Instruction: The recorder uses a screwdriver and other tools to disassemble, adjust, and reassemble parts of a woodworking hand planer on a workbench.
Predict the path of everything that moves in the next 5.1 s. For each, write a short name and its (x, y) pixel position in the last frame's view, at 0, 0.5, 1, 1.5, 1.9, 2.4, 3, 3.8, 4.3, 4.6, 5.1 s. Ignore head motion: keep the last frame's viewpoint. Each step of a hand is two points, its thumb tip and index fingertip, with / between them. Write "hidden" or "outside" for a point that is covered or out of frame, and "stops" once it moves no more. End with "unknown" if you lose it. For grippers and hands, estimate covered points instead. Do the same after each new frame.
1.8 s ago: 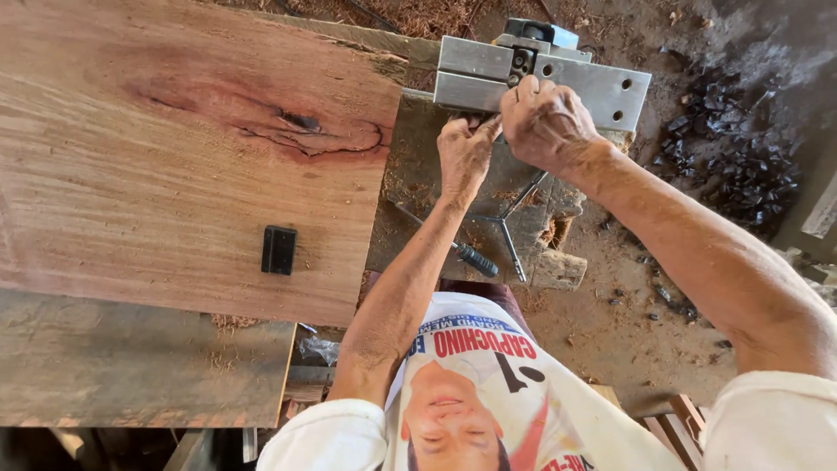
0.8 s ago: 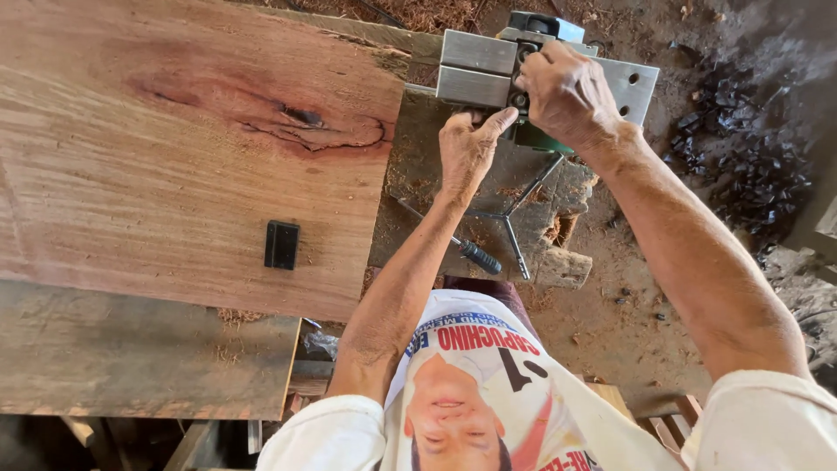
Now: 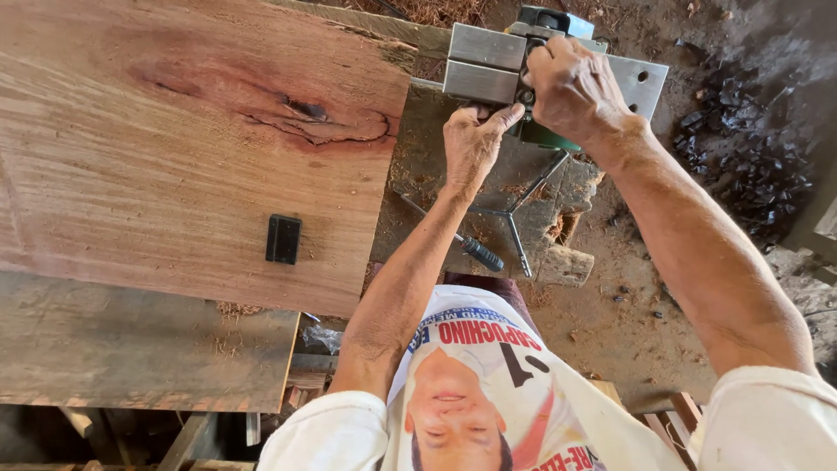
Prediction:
Y-shaped metal socket wrench: (509, 213) (509, 213) (527, 239) (556, 239) (558, 246) (713, 119) (637, 80) (618, 62) (654, 100) (638, 66) (646, 64)
left hand: (521, 108)/(509, 122) (490, 173)/(477, 168) (497, 235)/(501, 222) (552, 242)/(563, 229) (551, 258)/(551, 241) (500, 121)/(506, 95) (491, 104)/(493, 85) (546, 77)/(522, 55) (704, 253)/(707, 186) (648, 180)/(666, 162) (565, 14)/(572, 30)
right hand: (531, 76)/(541, 75) (544, 186)/(555, 194) (532, 243)/(536, 238) (535, 243)/(532, 233) (586, 272)/(563, 228) (669, 113)/(675, 123) (601, 81)/(619, 65) (606, 69)/(608, 55) (616, 58)/(623, 105) (626, 27)/(627, 51) (743, 45)/(755, 36)

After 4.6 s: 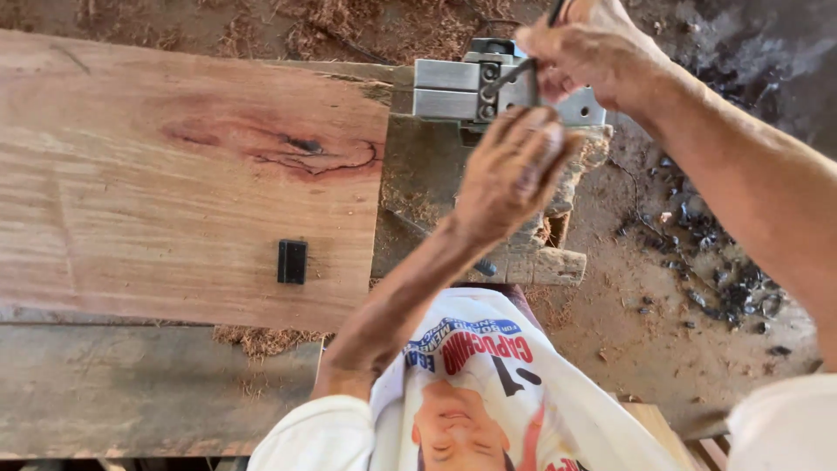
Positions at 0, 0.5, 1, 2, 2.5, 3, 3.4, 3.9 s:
Y-shaped metal socket wrench: (536, 60) (532, 55) (527, 87) (474, 82) (398, 162) (405, 186) (398, 189) (405, 193)
left hand: (574, 150)/(582, 131) (464, 29)/(476, 40) (542, 105)/(531, 41) outside/(490, 38) (398, 116)/(410, 158) (404, 143)/(414, 180) (399, 149)/(410, 185) (403, 156)/(415, 187)
right hand: (529, 37)/(541, 57) (628, 38)/(643, 33) (490, 155)/(503, 136) (495, 88)/(501, 97) (499, 91)/(501, 93) (485, 88)/(515, 96) (497, 88)/(504, 89) (487, 97)/(514, 101)

